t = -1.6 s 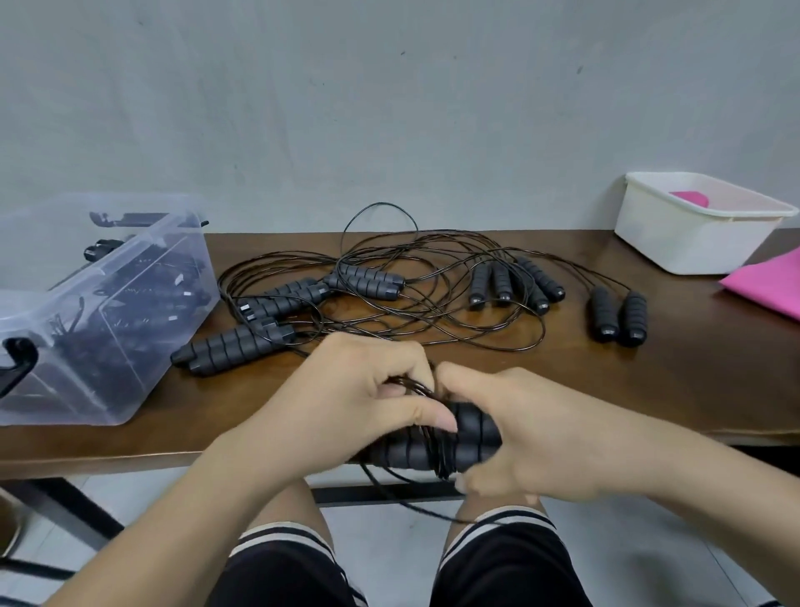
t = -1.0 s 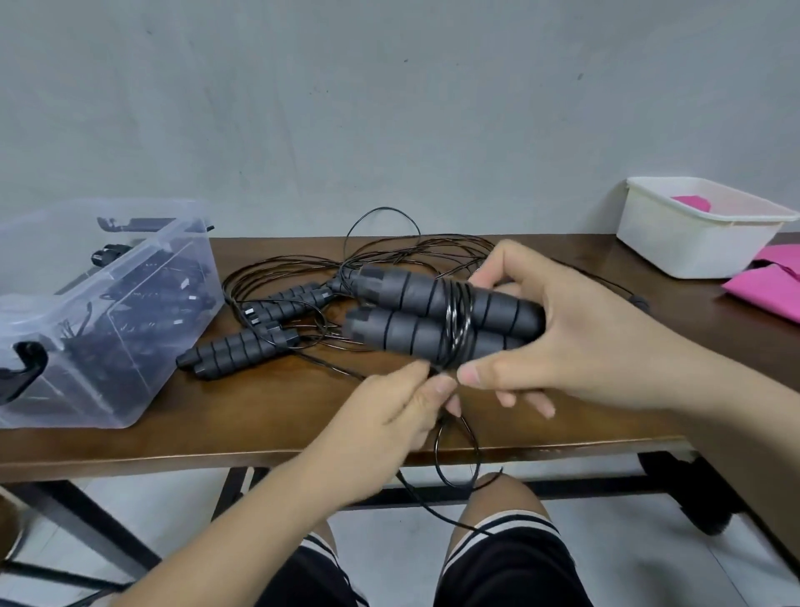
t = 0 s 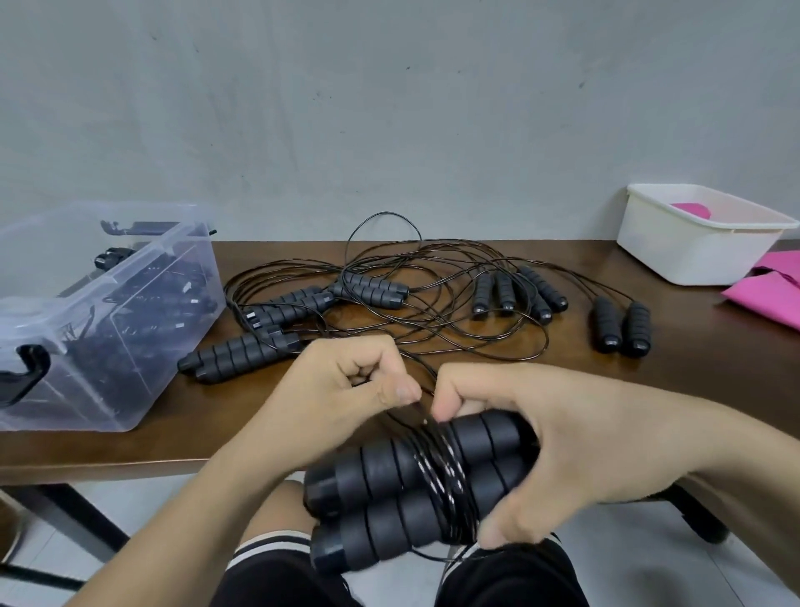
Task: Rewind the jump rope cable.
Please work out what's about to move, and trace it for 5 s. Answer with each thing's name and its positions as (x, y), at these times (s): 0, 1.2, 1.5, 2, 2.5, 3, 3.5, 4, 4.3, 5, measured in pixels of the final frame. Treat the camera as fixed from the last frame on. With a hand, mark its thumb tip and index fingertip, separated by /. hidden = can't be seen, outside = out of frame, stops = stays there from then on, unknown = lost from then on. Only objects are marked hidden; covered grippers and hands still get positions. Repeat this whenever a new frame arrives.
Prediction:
black jump rope with foam handles: (431, 483) (416, 424) (417, 450) (433, 298) (415, 408) (397, 419) (416, 318) (394, 411) (393, 419) (427, 336)
left hand: (420, 382)/(395, 402) (416, 362)/(381, 371) (405, 358)/(385, 393) (453, 407)/(461, 442) (425, 377)/(405, 394) (385, 382)/(386, 394) (471, 445)/(458, 465) (402, 364)/(384, 364) (366, 342)/(363, 356) (401, 393)/(417, 412)
right hand: (451, 486)/(446, 433) (441, 390)/(438, 394) (453, 404)/(444, 398) (469, 302)/(465, 278) (432, 402)/(424, 386) (453, 395)/(433, 370) (450, 318)/(448, 303) (429, 392)/(411, 382) (438, 386)/(420, 372) (473, 329)/(467, 311)

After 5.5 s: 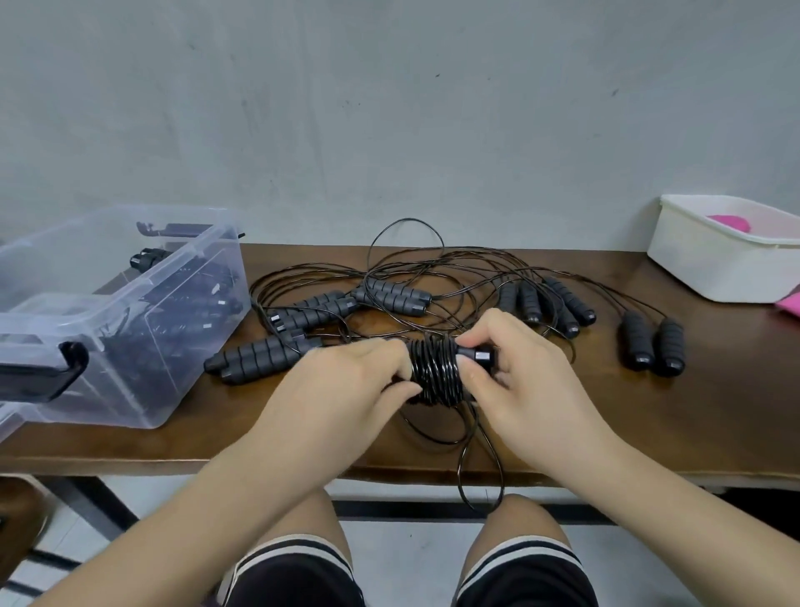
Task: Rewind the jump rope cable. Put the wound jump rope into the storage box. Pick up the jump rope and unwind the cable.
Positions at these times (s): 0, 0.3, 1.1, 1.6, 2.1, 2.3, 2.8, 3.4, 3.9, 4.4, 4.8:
black jump rope with foam handles: (434, 370) (427, 397) (406, 342) (298, 273) (142, 215) (154, 255) (172, 281) (167, 267) (163, 257) stops
left hand: (418, 388)/(400, 388) (411, 381)/(393, 341) (394, 366)/(390, 300) (296, 313)/(291, 233) (134, 245)/(135, 187) (141, 278)/(148, 231) (150, 323)/(173, 277) (142, 309)/(147, 263) (178, 195)/(174, 175) (355, 256)/(354, 239) (406, 295)/(409, 280)
right hand: (462, 362)/(463, 354) (462, 370)/(460, 364) (446, 318)/(438, 308) (340, 235)/(330, 242) (227, 204)/(218, 181) (244, 226)/(232, 211) (248, 252)/(233, 245) (263, 276)/(243, 262) (300, 293)/(281, 285) (431, 321)/(420, 313) (485, 297)/(479, 292)

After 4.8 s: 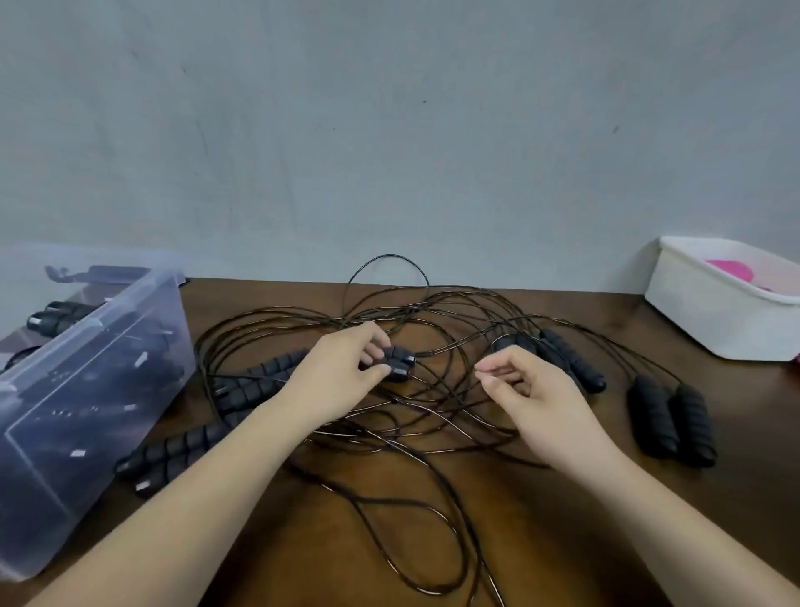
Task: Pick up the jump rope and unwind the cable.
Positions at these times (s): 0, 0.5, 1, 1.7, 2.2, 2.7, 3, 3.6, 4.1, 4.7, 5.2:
black jump rope with foam handles: (394, 358) (389, 355) (395, 359) (413, 341) (432, 293) (487, 310) (472, 360) (500, 352) (469, 386) (531, 348) (465, 386)
left hand: (387, 366)/(391, 346) (394, 370)/(395, 343) (382, 371)/(392, 350) (378, 348)/(388, 306) (436, 365)/(425, 347) (425, 359)/(424, 377) (400, 338)/(403, 350) (407, 340)/(410, 363) (426, 370)/(419, 388) (411, 353)/(408, 371) (424, 365)/(420, 383)
right hand: (485, 377)/(478, 373) (451, 362)/(443, 352) (423, 369)/(423, 344) (441, 347)/(441, 340) (451, 333)/(441, 329) (457, 333)/(457, 318) (462, 363)/(438, 334) (471, 333)/(487, 343) (427, 356)/(428, 375) (504, 313)/(506, 322) (428, 356)/(432, 374)

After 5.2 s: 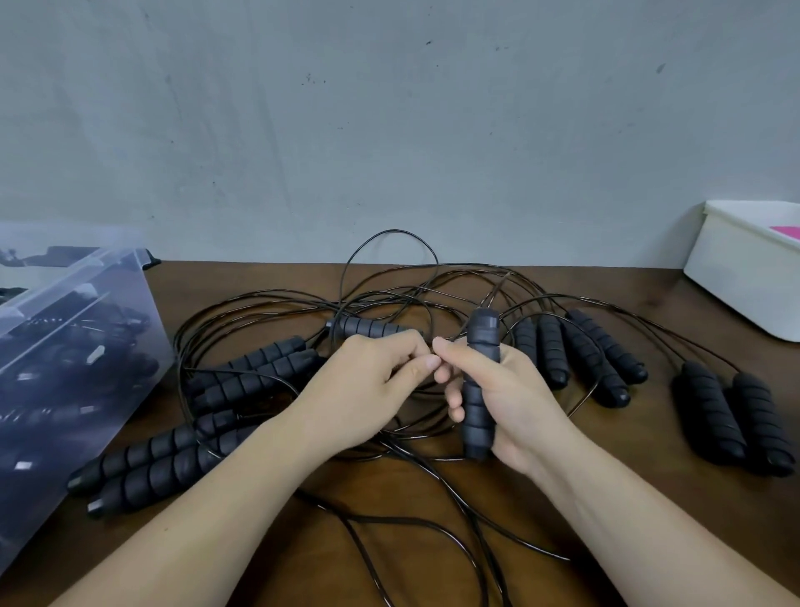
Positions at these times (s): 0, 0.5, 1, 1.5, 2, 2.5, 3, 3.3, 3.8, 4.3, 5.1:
black jump rope with foam handles: (481, 382) (538, 342) (511, 356) (492, 367) (544, 336) (489, 368) (547, 336) (516, 351) (539, 340) (491, 365) (495, 365)
left hand: (431, 356)/(426, 378) (416, 339)/(411, 361) (430, 358)/(419, 368) (423, 351)/(407, 368) (409, 337)/(402, 352) (430, 354)/(419, 367) (403, 334)/(395, 350) (420, 343)/(407, 357) (409, 336)/(399, 350) (430, 357)/(417, 367) (430, 352)/(412, 364)
right hand: (436, 345)/(440, 367) (505, 296)/(504, 316) (466, 324)/(470, 335) (451, 337)/(446, 337) (502, 304)/(501, 319) (449, 340)/(447, 347) (509, 297)/(513, 312) (478, 317)/(466, 316) (500, 303)/(500, 312) (449, 343)/(445, 342) (454, 337)/(451, 341)

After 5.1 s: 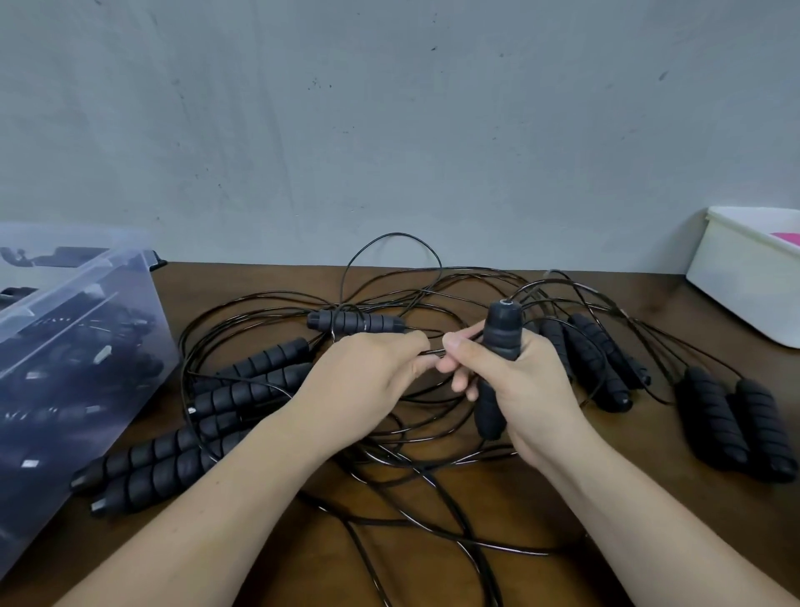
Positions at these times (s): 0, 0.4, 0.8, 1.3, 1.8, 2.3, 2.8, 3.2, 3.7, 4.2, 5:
black jump rope with foam handles: (498, 368) (526, 350) (553, 339) (527, 350) (492, 374) (568, 333) (492, 373) (560, 336) (496, 371) (518, 358) (543, 342)
left hand: (433, 355)/(415, 366) (418, 338)/(414, 343) (404, 334)/(413, 330) (409, 333)/(412, 329) (432, 352)/(435, 351) (380, 322)/(383, 317) (430, 354)/(431, 358) (377, 320)/(380, 317) (428, 346)/(428, 344) (408, 332)/(411, 327) (383, 324)/(389, 321)
right hand: (457, 340)/(454, 343) (486, 319)/(481, 322) (517, 299)/(513, 304) (491, 308)/(487, 310) (452, 339)/(451, 352) (533, 292)/(535, 313) (454, 341)/(449, 348) (530, 290)/(522, 308) (454, 341)/(451, 346) (481, 319)/(474, 319) (512, 296)/(501, 308)

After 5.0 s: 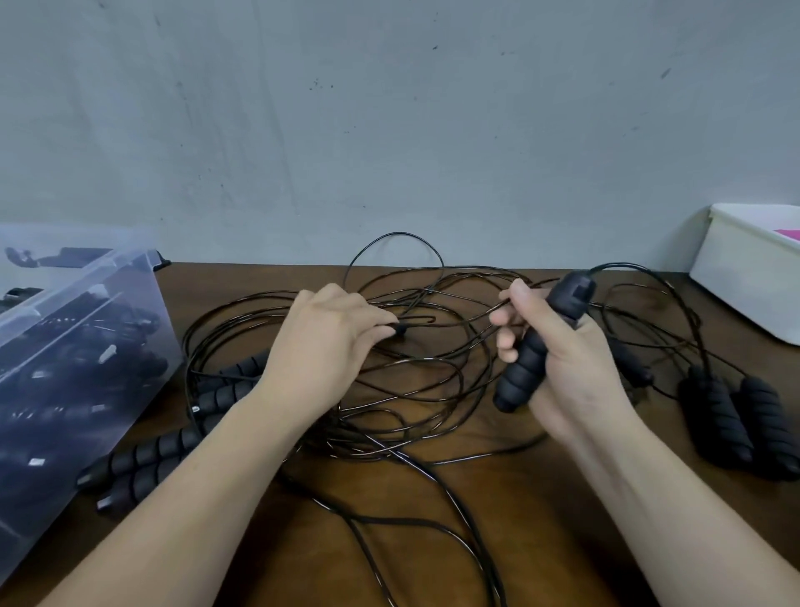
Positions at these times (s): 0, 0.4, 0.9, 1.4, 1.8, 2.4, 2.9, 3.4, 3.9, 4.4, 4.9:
black jump rope with foam handles: (545, 340) (500, 370) (537, 347) (515, 360) (541, 346) (512, 361) (550, 340) (523, 354) (542, 344) (513, 361) (554, 339)
left hand: (386, 323)/(392, 320) (434, 351)/(428, 349) (422, 342)/(415, 345) (427, 343)/(427, 345) (419, 335)/(420, 337) (424, 335)/(416, 350) (425, 342)/(419, 353) (424, 337)/(419, 342) (423, 348)/(419, 345) (422, 342)/(423, 348) (422, 337)/(419, 347)
right hand: (514, 294)/(504, 307) (461, 335)/(459, 342) (501, 310)/(496, 325) (478, 320)/(471, 323) (506, 306)/(498, 316) (474, 325)/(465, 326) (514, 301)/(511, 310) (483, 319)/(475, 316) (501, 309)/(504, 320) (472, 327)/(468, 328) (519, 298)/(523, 311)

